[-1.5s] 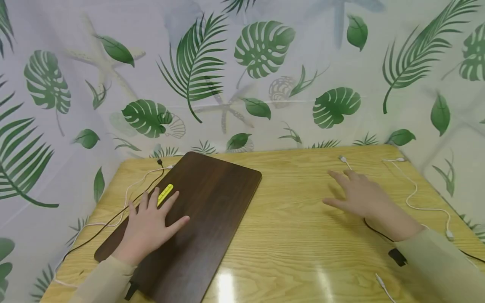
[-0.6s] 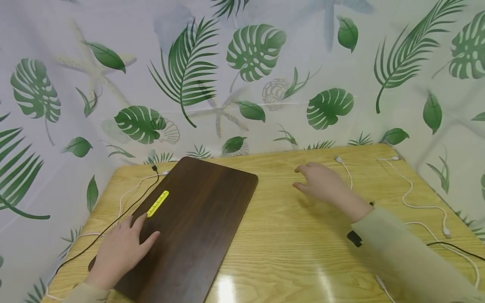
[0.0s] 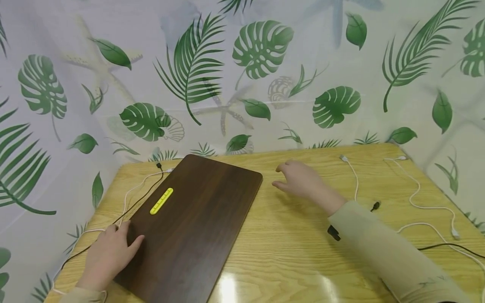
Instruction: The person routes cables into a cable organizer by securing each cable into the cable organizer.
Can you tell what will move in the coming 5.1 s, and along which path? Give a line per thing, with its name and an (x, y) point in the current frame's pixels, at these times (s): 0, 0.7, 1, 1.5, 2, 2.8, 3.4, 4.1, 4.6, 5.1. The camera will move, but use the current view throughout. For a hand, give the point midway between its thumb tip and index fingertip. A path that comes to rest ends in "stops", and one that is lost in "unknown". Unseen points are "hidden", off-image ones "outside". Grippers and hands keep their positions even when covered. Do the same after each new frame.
dark wooden board with yellow cable organizer: (189, 225) (189, 226) (189, 225) (189, 225) (190, 226) (203, 223) (217, 222) (233, 217) (240, 213) (241, 210)
left hand: (152, 222) (143, 231) (140, 237) (137, 242) (138, 242) (149, 232) (164, 221) (180, 206) (188, 194) (191, 189)
right hand: (281, 175) (264, 179) (261, 180) (260, 179) (261, 181) (277, 191) (293, 196) (307, 199) (313, 200) (306, 196)

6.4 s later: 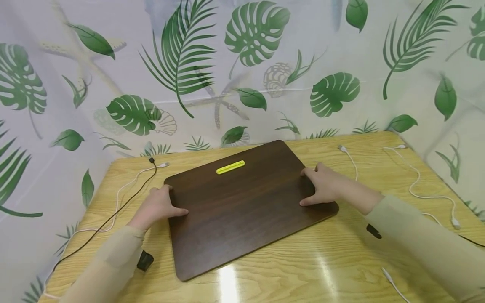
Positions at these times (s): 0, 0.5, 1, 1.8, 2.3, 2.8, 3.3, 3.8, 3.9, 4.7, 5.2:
dark wooden board with yellow cable organizer: (245, 205) (250, 203) (251, 195) (254, 194) stops
left hand: (192, 196) (199, 193) (203, 182) (206, 178) (207, 187) (204, 194) (205, 197) (204, 197) (205, 197) (198, 195) (183, 193)
right hand: (303, 187) (311, 192) (311, 191) (314, 197) (315, 200) (315, 199) (315, 199) (315, 199) (315, 200) (312, 191) (283, 182)

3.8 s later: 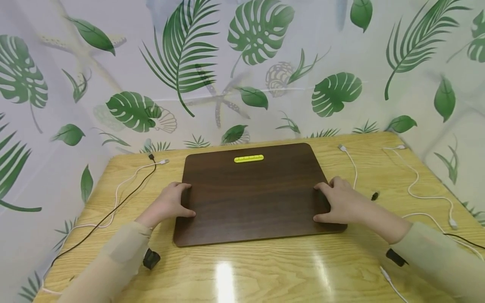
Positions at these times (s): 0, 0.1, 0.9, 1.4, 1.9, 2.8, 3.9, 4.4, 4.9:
white charging cable: (115, 208) (115, 208) (115, 208) (115, 208) (115, 208) (115, 208) (117, 189) (117, 191) (120, 191)
left hand: (204, 196) (205, 196) (198, 194) (184, 191) (177, 192) (152, 187) (135, 187) (139, 190) (142, 189)
right hand: (315, 199) (315, 199) (313, 190) (283, 182) (262, 174) (231, 177) (214, 187) (206, 188) (205, 186)

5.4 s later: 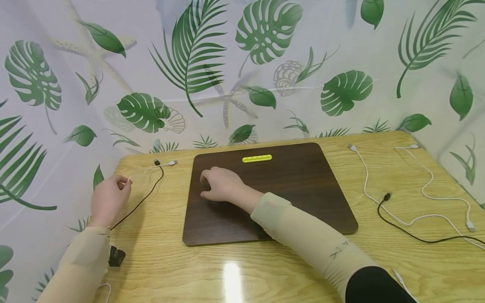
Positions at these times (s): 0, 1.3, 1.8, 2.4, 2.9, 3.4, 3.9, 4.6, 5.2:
white charging cable: (129, 180) (131, 154) (157, 156) (189, 148) (201, 149) (208, 154) (211, 169) (221, 181) (225, 187)
left hand: (147, 180) (147, 151) (172, 148) (198, 145) (209, 147) (216, 153) (223, 165) (231, 177) (236, 182)
right hand: (213, 185) (213, 180) (215, 165) (218, 162) (225, 164) (237, 161) (245, 157) (252, 153) (254, 150)

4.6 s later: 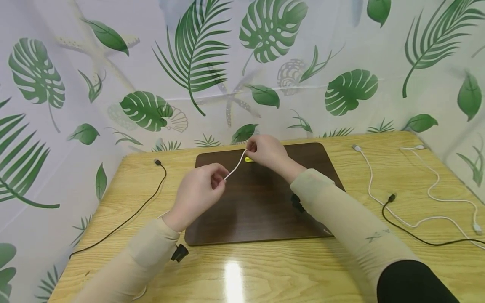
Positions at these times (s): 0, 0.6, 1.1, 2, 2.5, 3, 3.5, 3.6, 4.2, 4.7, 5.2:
white charging cable: (226, 178) (230, 184) (233, 188) (235, 195) (235, 198) (236, 201) (237, 203) (238, 203) (238, 205) stops
left hand: (235, 176) (239, 181) (242, 184) (242, 191) (242, 194) (243, 196) (243, 199) stops

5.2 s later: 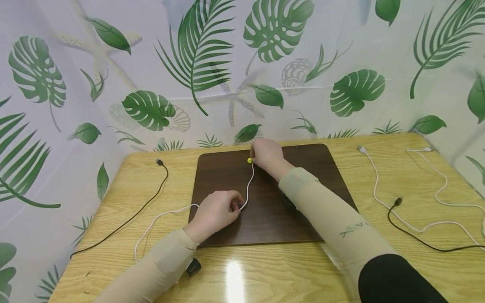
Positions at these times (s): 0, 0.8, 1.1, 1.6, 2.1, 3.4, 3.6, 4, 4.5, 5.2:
white charging cable: (241, 209) (240, 210) (240, 210) (239, 212) (226, 221) (218, 228) stops
left hand: (247, 203) (246, 204) (246, 205) (246, 207) (238, 206) (199, 195) (193, 194) (185, 193) (175, 197) (166, 199)
right hand: (259, 159) (259, 159) (259, 159) (260, 159) (260, 161) (242, 179) (241, 180) (239, 181) (232, 182) (227, 186)

